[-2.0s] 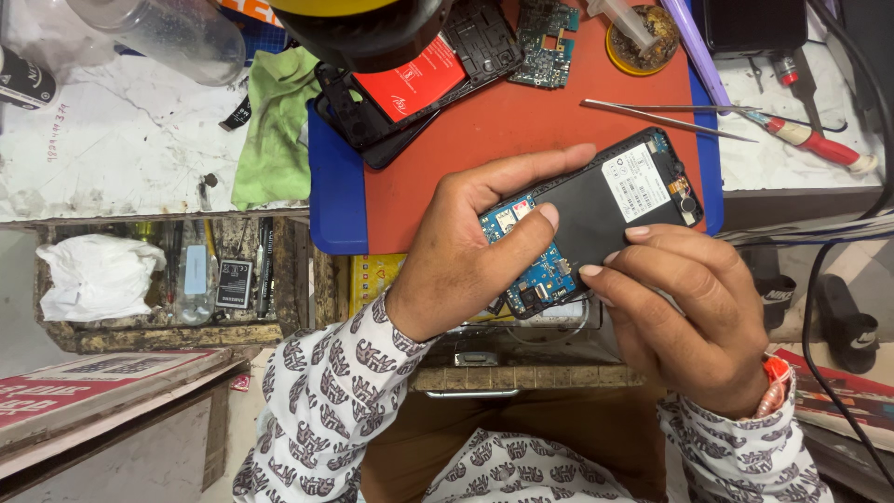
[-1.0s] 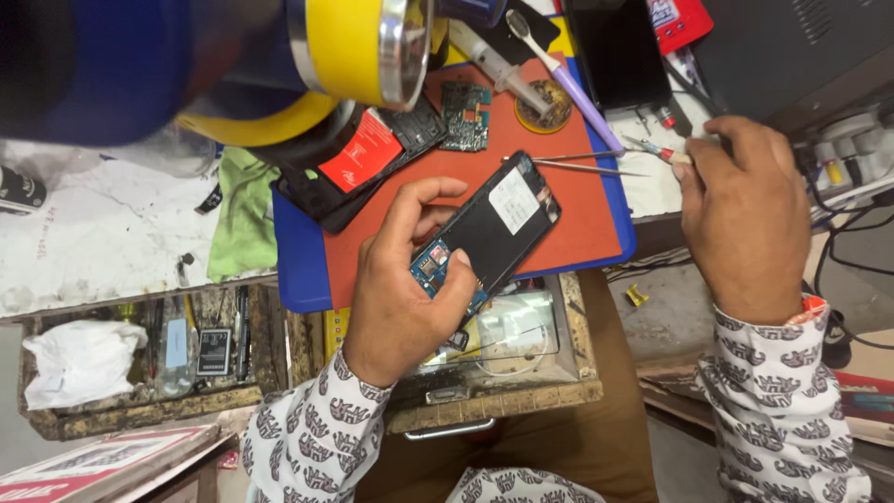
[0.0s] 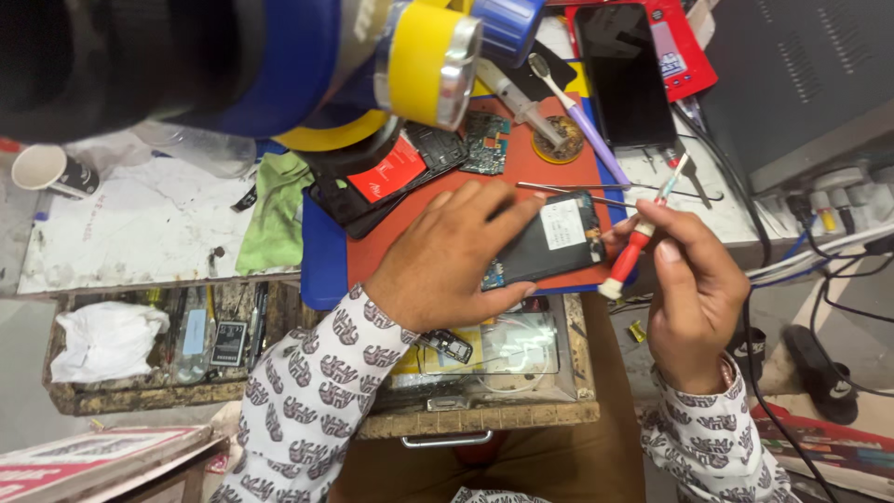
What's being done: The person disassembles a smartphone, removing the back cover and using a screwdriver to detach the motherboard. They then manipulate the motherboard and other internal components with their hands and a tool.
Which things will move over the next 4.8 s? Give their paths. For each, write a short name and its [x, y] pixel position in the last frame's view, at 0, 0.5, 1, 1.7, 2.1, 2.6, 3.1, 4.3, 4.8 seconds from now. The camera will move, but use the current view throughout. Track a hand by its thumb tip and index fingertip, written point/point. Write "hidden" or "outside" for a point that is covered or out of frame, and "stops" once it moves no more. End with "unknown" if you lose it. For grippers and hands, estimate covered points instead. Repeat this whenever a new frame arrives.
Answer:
opened black smartphone with white label: [545, 242] [530, 222] stops
blue motherboard: [493, 274] [460, 236] stops
red and white screwdriver: [638, 238] [588, 222] [487, 194] [488, 206] [495, 227] [478, 224] hidden hidden [470, 198]
left hand: [526, 292]/[538, 203] [469, 300]/[445, 169] [472, 287]/[425, 157] [463, 281]/[447, 161] [466, 277]/[454, 156] [447, 269]/[445, 160] [433, 259]/[426, 161] [428, 253]/[430, 210] [434, 252]/[431, 212]
right hand: [662, 249]/[647, 214] [567, 234]/[565, 213] [480, 225]/[534, 156] [480, 233]/[510, 164] [474, 253]/[476, 193] [448, 266]/[482, 200] [449, 237]/[470, 169] [462, 218]/[502, 170] [442, 223]/[471, 170]

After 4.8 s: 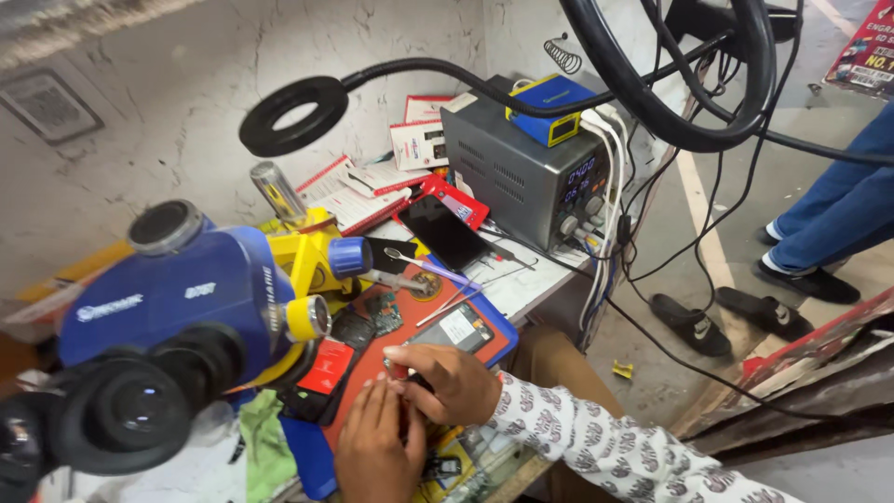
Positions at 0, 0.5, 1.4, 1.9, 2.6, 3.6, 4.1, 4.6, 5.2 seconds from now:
red and white screwdriver: [397, 369] [405, 373] [421, 380] [420, 379] [427, 367] [490, 325] [492, 320] [497, 308] [421, 356]
black phone housing with red battery: [328, 366] [328, 366] [328, 366] [328, 366] [328, 366] [360, 365] [360, 374] [347, 387] [347, 387]
left hand: [413, 406]/[394, 381] [422, 409]/[407, 384] [433, 421]/[411, 394] [431, 425]/[406, 403] [426, 419]/[412, 410] [386, 369]/[381, 364] [389, 388]/[384, 369] [428, 417]/[414, 405] [428, 421]/[422, 415]
right hand: [399, 387]/[391, 351] [417, 389]/[408, 344] [419, 393]/[418, 358] [417, 403]/[412, 363] [430, 388]/[423, 339] [470, 343]/[521, 297] [470, 337]/[525, 291] [479, 330]/[529, 287] [447, 377]/[431, 386]

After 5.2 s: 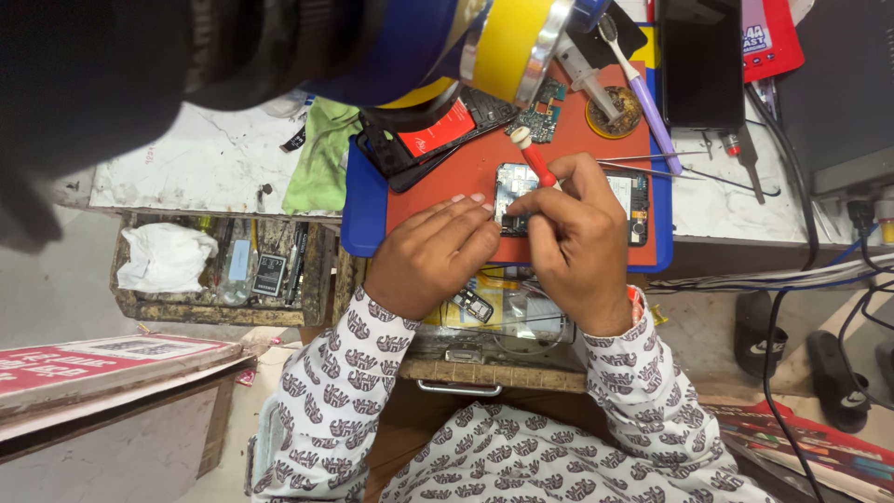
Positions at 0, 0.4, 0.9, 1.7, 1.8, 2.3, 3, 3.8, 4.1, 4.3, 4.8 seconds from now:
red and white screwdriver: [539, 166] [534, 161] [513, 151] [617, 123] [589, 124] [557, 135] [543, 148] [542, 153] [572, 136] [587, 126] [552, 130]
left hand: [485, 238]/[486, 227] [485, 240]/[484, 223] [488, 238]/[480, 223] [481, 233]/[485, 223] [486, 232]/[490, 224] [485, 222]/[489, 224] [497, 244]/[486, 245] [500, 233]/[484, 244] [495, 237]/[483, 242] [495, 237]/[483, 240] [506, 235]/[497, 235]
right hand: [545, 215]/[519, 208] [531, 207]/[519, 207] [517, 198]/[515, 201] [586, 175]/[566, 168] [569, 177]/[549, 168] [551, 184]/[531, 179] [537, 205]/[529, 200] [540, 209]/[524, 198] [557, 194]/[540, 175] [562, 186]/[549, 159] [532, 230]/[516, 143]

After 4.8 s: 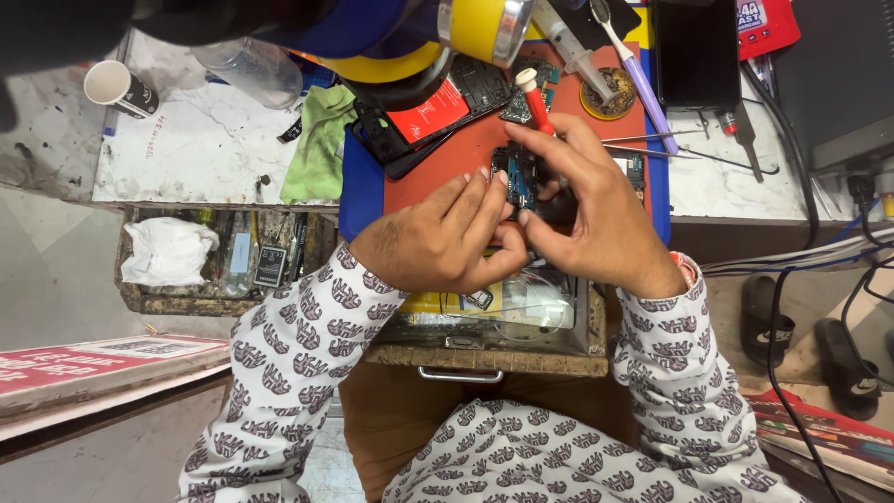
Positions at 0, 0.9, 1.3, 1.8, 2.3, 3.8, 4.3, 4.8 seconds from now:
blue motherboard: [520, 177] [567, 161] [577, 159] [613, 159] [646, 151] [481, 86] [479, 75] [468, 89]
red and white screwdriver: [541, 112] [614, 86] [635, 84] [696, 86] [738, 80] [638, 92] stops
left hand: [498, 219]/[489, 218] [546, 250]/[540, 206] [565, 254]/[554, 218] [569, 240]/[565, 224] [559, 273]/[551, 260] [477, 103]/[489, 109] [452, 117]/[432, 56] [392, 135]/[381, 63]
right hand: [525, 213]/[506, 126] [545, 192]/[570, 96] [558, 188]/[589, 97] [596, 191]/[647, 104] [642, 185]/[688, 96] [601, 155]/[591, 116] [607, 151]/[592, 118] [614, 152]/[596, 127]

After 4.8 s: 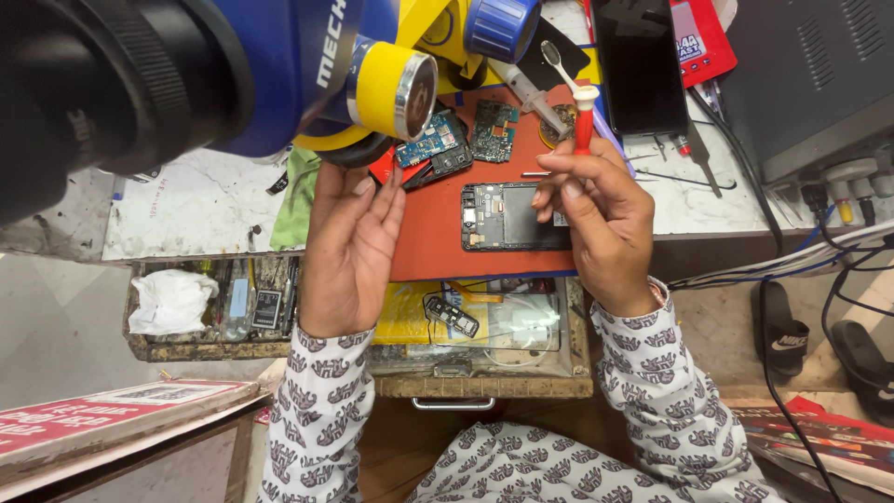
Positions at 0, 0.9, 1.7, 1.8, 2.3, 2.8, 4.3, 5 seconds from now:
opened black smartphone with white label: [522, 217] [522, 217] [514, 216] [516, 211] [518, 205] [518, 202] [506, 171] [496, 169]
blue motherboard: [427, 141] [427, 141] [427, 141] [427, 141] [434, 143] [435, 149] [424, 192] [429, 205]
red and white screwdriver: [583, 131] [636, 139] [538, 167] [534, 166] [595, 156] [597, 155] [573, 120] [530, 85]
dark green circuit board: [493, 131] [493, 131] [493, 131] [493, 131] [493, 131] [493, 131] [493, 131] [499, 102]
black phone housing with red battery: [405, 159] [405, 159] [406, 164] [406, 159] hidden hidden [345, 152] [345, 152]
left hand: [362, 186]/[350, 124] [464, 215]/[451, 159] [432, 176]/[412, 103] [433, 171]/[419, 102] [434, 171]/[417, 103] [418, 152]/[411, 122] [409, 195]/[383, 159] [415, 208]/[395, 173]
right hand: [564, 182]/[546, 163] [627, 189]/[605, 170] [525, 258]/[519, 184] [525, 253]/[517, 186] [557, 251]/[564, 173] [552, 241]/[565, 165] [531, 207]/[547, 140] [509, 134]/[519, 117]

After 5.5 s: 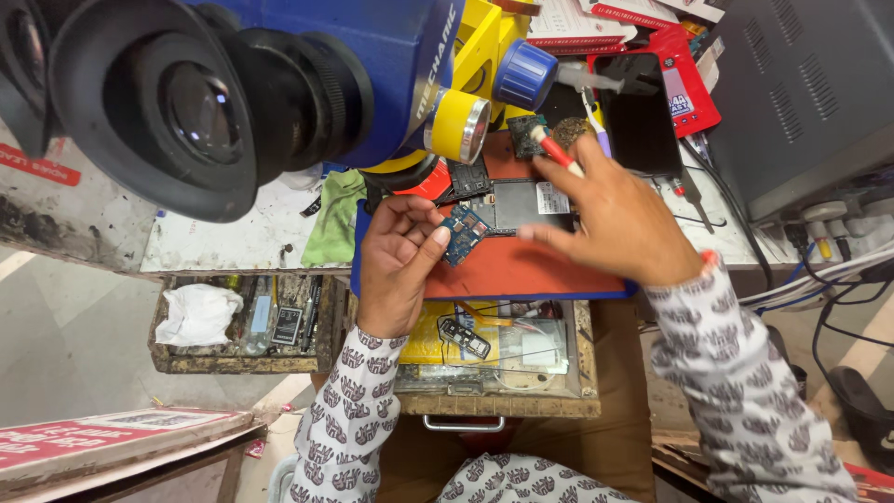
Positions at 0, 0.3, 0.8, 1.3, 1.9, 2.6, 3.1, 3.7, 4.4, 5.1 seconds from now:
blue motherboard: [462, 233] [462, 232] [460, 233] [465, 234] [465, 237] [460, 240] [512, 262] [534, 246] [529, 253] [487, 216]
red and white screwdriver: [557, 152] [565, 155] [600, 154] [641, 197] [662, 234] [651, 216] stops
left hand: [446, 236]/[427, 205] [444, 235]/[425, 208] [444, 236]/[426, 205] [448, 238]/[441, 194] [449, 239]/[443, 198] [447, 241]/[449, 209] [495, 263]/[490, 208] [510, 267]/[500, 207] [508, 264]/[508, 231] [465, 232]/[447, 199]
right hand: [526, 239]/[544, 167] [524, 241]/[548, 164] [583, 197]/[576, 168] [651, 222]/[646, 209] [667, 258]/[655, 251] [661, 247]/[651, 230] [536, 271]/[543, 217] [549, 255]/[567, 240] [542, 264]/[555, 236] [507, 269]/[513, 264]

